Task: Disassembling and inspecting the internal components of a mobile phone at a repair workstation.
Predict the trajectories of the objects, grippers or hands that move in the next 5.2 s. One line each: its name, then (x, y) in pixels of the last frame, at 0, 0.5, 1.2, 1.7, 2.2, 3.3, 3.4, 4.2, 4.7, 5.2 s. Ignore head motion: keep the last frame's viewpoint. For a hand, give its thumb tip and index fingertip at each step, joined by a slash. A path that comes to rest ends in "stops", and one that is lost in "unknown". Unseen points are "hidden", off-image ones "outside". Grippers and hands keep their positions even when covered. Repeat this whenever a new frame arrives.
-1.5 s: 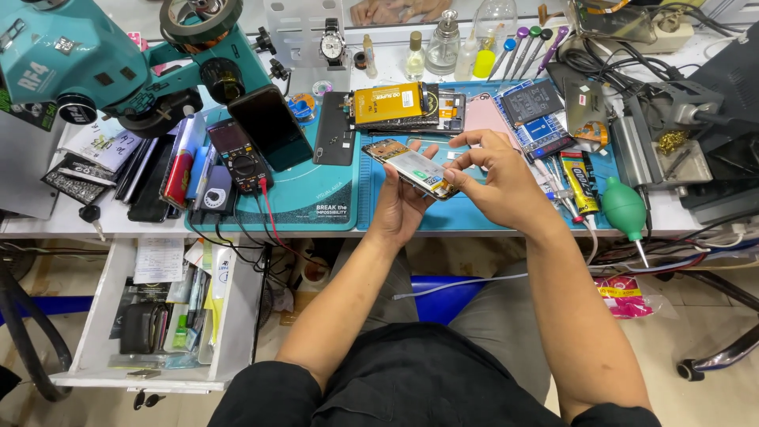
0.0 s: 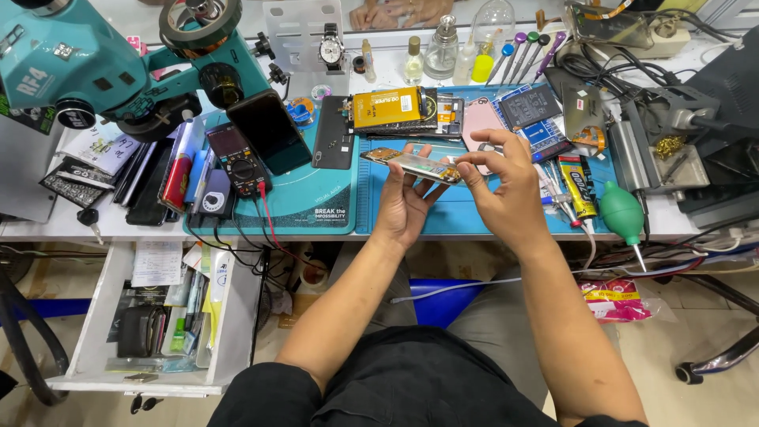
opened smartphone with exposed battery: (412, 165) (413, 165) (410, 162) (410, 163) (409, 162) (412, 155) (410, 156) (369, 175) (352, 178) (342, 179)
left hand: (390, 163)/(411, 145) (389, 162)/(410, 145) (386, 163)/(408, 144) (387, 164)/(407, 143) (387, 162)/(406, 142) (421, 178)/(405, 154) (427, 182)/(403, 154) (412, 180)/(391, 171) (390, 162)/(377, 163) (376, 170)/(350, 161)
right hand: (459, 164)/(459, 166) (448, 180)/(446, 172) (446, 179)/(444, 176) (448, 177)/(445, 174) (448, 177)/(444, 174) (513, 198)/(508, 194) (511, 199)/(506, 195) (493, 229)/(484, 210) (415, 227)/(401, 177) (402, 226)/(384, 176)

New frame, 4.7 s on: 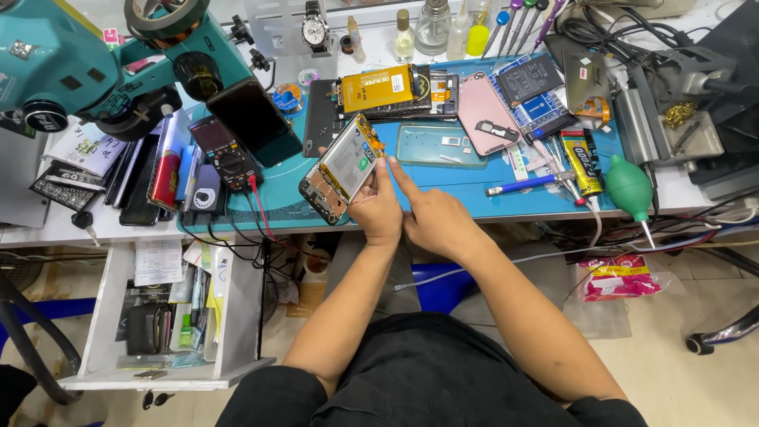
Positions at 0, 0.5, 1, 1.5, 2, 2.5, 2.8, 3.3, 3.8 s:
opened smartphone with exposed battery: (343, 167) (333, 168) (330, 172) (346, 169) (356, 168) (366, 168) (373, 168) (377, 169) (380, 172)
blue-handled pry tool: (528, 184) (528, 184) (528, 184) (528, 184) (527, 178) (536, 186) (524, 185) (518, 188) (468, 172)
left hand: (381, 149)/(369, 150) (368, 157)/(341, 150) (369, 166)/(349, 161) (381, 161)/(373, 155) (398, 165)/(366, 155) (407, 169)/(378, 157) (417, 172)/(385, 159) (419, 173)/(392, 162) (423, 175)/(393, 163)
right hand: (412, 215)/(395, 163) (399, 214)/(377, 162) (396, 210)/(372, 161) (473, 203)/(457, 175) (543, 182)/(537, 172) (544, 191)/(551, 166) (517, 182)/(526, 168) (496, 177)/(501, 175) (452, 164)/(460, 171)

